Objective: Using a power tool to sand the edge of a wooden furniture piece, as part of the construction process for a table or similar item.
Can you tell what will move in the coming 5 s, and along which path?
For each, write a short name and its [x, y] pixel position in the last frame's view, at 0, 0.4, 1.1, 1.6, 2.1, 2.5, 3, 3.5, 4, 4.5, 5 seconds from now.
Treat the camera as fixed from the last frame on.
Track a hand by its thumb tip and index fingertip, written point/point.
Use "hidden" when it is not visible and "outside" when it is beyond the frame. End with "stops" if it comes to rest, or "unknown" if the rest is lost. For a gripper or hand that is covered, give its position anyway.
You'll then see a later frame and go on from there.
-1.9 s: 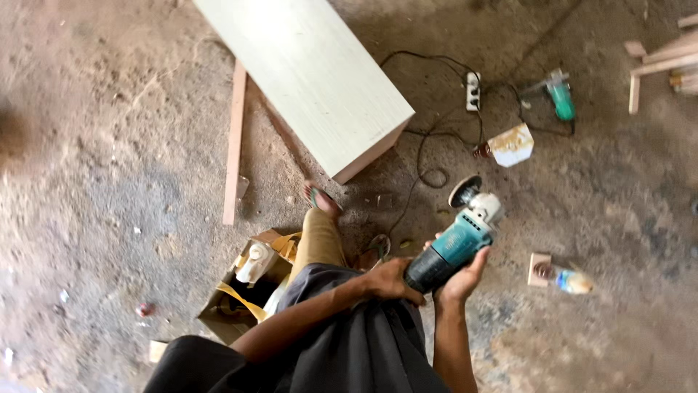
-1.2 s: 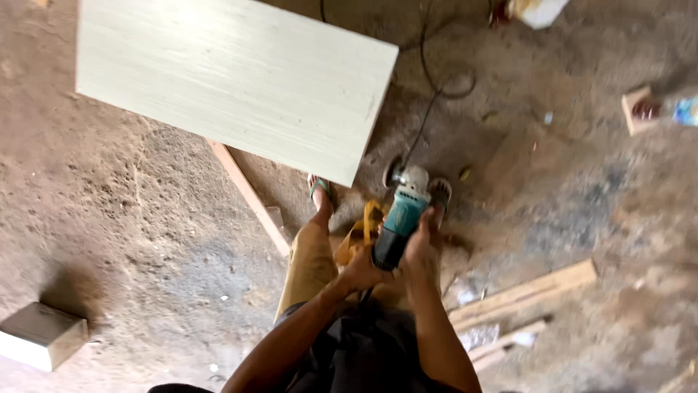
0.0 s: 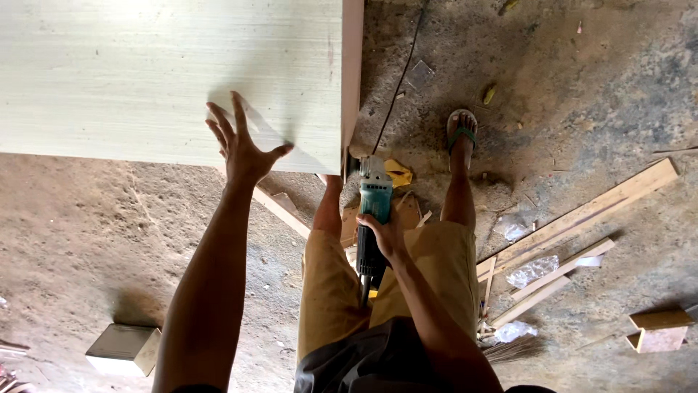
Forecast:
teal angle grinder with sanding disc: [374, 207] [371, 206] [370, 199] [371, 171] [375, 134] [379, 102] [381, 58] [383, 36] [391, 126] [374, 202] [371, 205]
right hand: [352, 216]/[369, 206] [350, 214]/[368, 205] [352, 208]/[368, 195] [350, 183]/[370, 169] [352, 147]/[371, 132] [354, 113]/[373, 100] [355, 69]/[377, 59] [357, 47]/[377, 41] [351, 133]/[380, 118] [353, 211]/[370, 203] [351, 212]/[368, 204]

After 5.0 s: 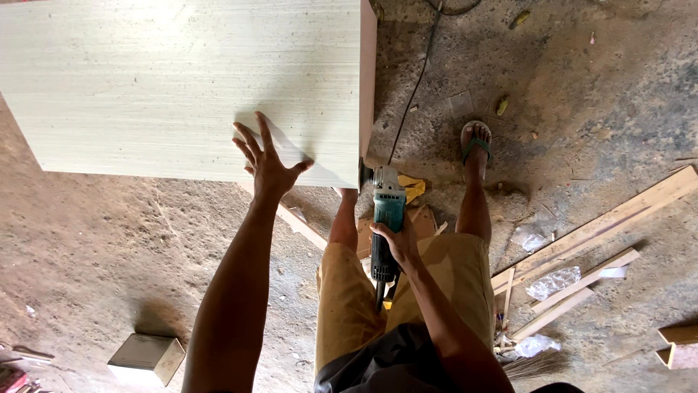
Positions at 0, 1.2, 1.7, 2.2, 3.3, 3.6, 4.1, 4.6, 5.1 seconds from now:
teal angle grinder with sanding disc: [388, 216] [391, 159] [395, 120] [397, 85] [401, 173] [389, 213] [386, 216] [385, 213] [385, 207]
right hand: [369, 223]/[385, 215] [368, 169]/[386, 157] [370, 133]/[387, 124] [372, 98]/[390, 88] [365, 179]/[395, 165] [371, 221]/[387, 210] [367, 223]/[383, 210] [364, 223]/[382, 206] [358, 214]/[389, 195]

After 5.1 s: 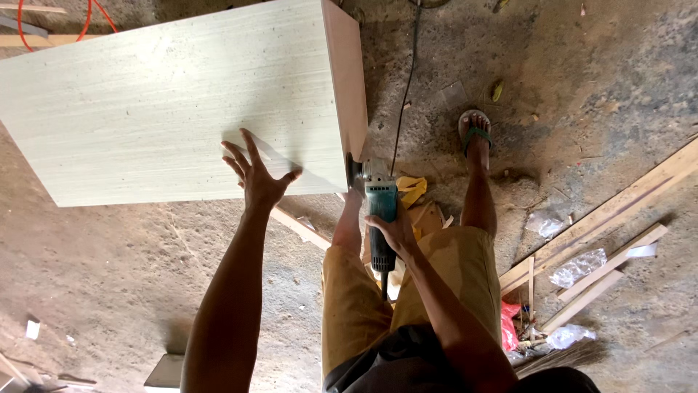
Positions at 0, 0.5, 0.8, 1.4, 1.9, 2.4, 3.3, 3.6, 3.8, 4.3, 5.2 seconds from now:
teal angle grinder with sanding disc: [381, 206] [381, 210] [382, 196] [377, 142] [373, 93] [370, 64] [369, 79] [369, 61] [371, 61] [492, 47] outside
left hand: [301, 172]/[241, 128] [306, 170]/[243, 128] [305, 171]/[243, 128] [302, 177]/[245, 129] [304, 173]/[244, 129] [302, 173]/[243, 128] [301, 173]/[241, 129] [302, 173]/[242, 129] [305, 176]/[244, 133] [340, 167]/[282, 138] [367, 151]/[315, 132]
right hand: [353, 216]/[385, 193] [357, 222]/[382, 201] [358, 209]/[384, 185] [359, 154]/[374, 138] [353, 108]/[370, 93] [347, 79]/[367, 66] [346, 94]/[365, 84] [343, 76]/[363, 67] [349, 76]/[368, 67] [470, 64]/[477, 61] outside

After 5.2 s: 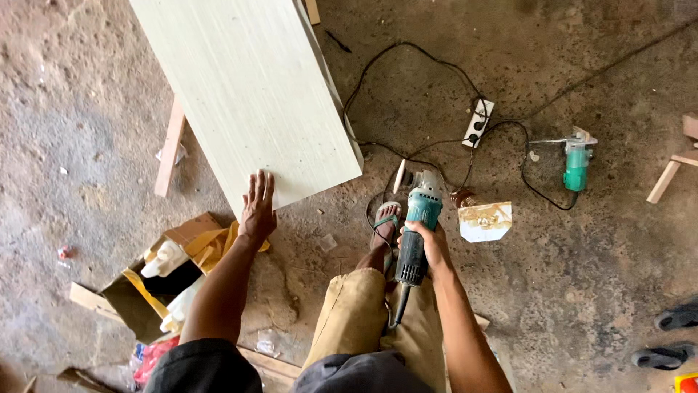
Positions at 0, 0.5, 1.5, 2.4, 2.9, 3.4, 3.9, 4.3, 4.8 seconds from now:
teal angle grinder with sanding disc: [421, 216] [411, 186] [399, 183] [378, 129] [364, 94] [337, 24] outside outside outside
left hand: [272, 216]/[272, 175] [318, 167]/[266, 155] [319, 167]/[265, 149] [320, 166]/[265, 150] [319, 162]/[264, 148] [316, 160]/[261, 149] [315, 172]/[260, 155] [300, 135]/[253, 140] outside
right hand: [401, 224]/[405, 226] [398, 197]/[403, 191] [388, 194]/[396, 191] [357, 144]/[369, 144] [345, 114]/[358, 100] [313, 36]/[332, 42] outside/[315, 5] outside outside

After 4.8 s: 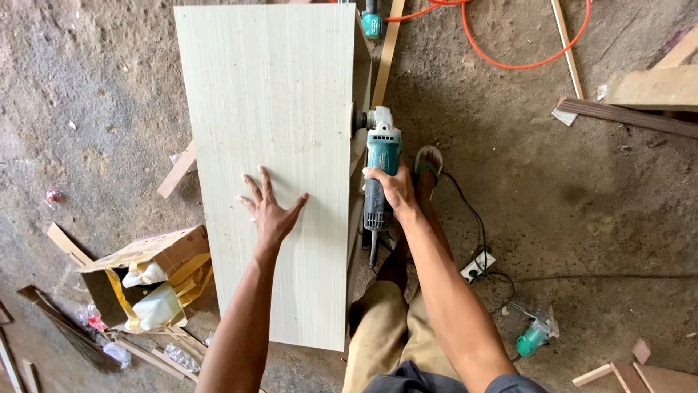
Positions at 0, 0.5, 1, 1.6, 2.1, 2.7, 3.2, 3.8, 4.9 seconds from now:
teal angle grinder with sanding disc: [382, 159] [385, 117] [386, 88] [389, 65] [390, 66] [390, 67] [392, 97] [389, 74] [393, 72]
right hand: [359, 169]/[371, 162] [362, 126]/[376, 119] [359, 99]/[373, 99] [363, 70]/[372, 80] [368, 73]/[383, 73] [364, 76]/[379, 80] [373, 101]/[388, 98] [365, 80]/[382, 80] [370, 75]/[386, 79]

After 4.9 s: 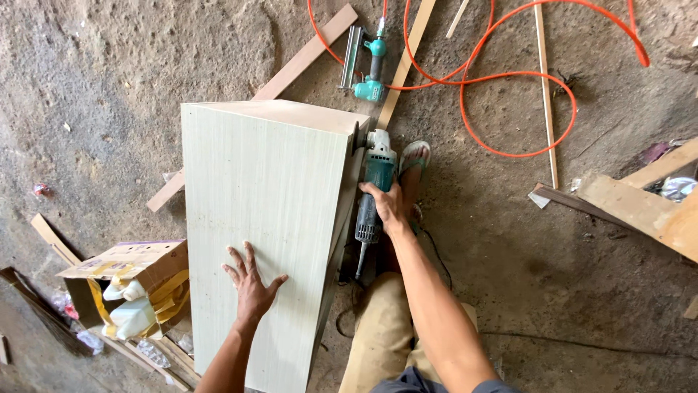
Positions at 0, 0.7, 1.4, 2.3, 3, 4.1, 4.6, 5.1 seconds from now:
teal angle grinder with sanding disc: [377, 177] [425, 108] [389, 71] [398, 88] [386, 89] [307, 76] [270, 70] [245, 66]
left hand: [287, 276]/[244, 243] [292, 275]/[245, 241] [329, 178]/[282, 215] [319, 180]/[271, 214] stops
right hand: [355, 181]/[371, 177] [410, 128]/[418, 130] [393, 92]/[394, 80] [400, 107]/[390, 84] [389, 114]/[379, 88] [310, 110]/[316, 90] [275, 92]/[277, 76] [248, 84]/[252, 70]

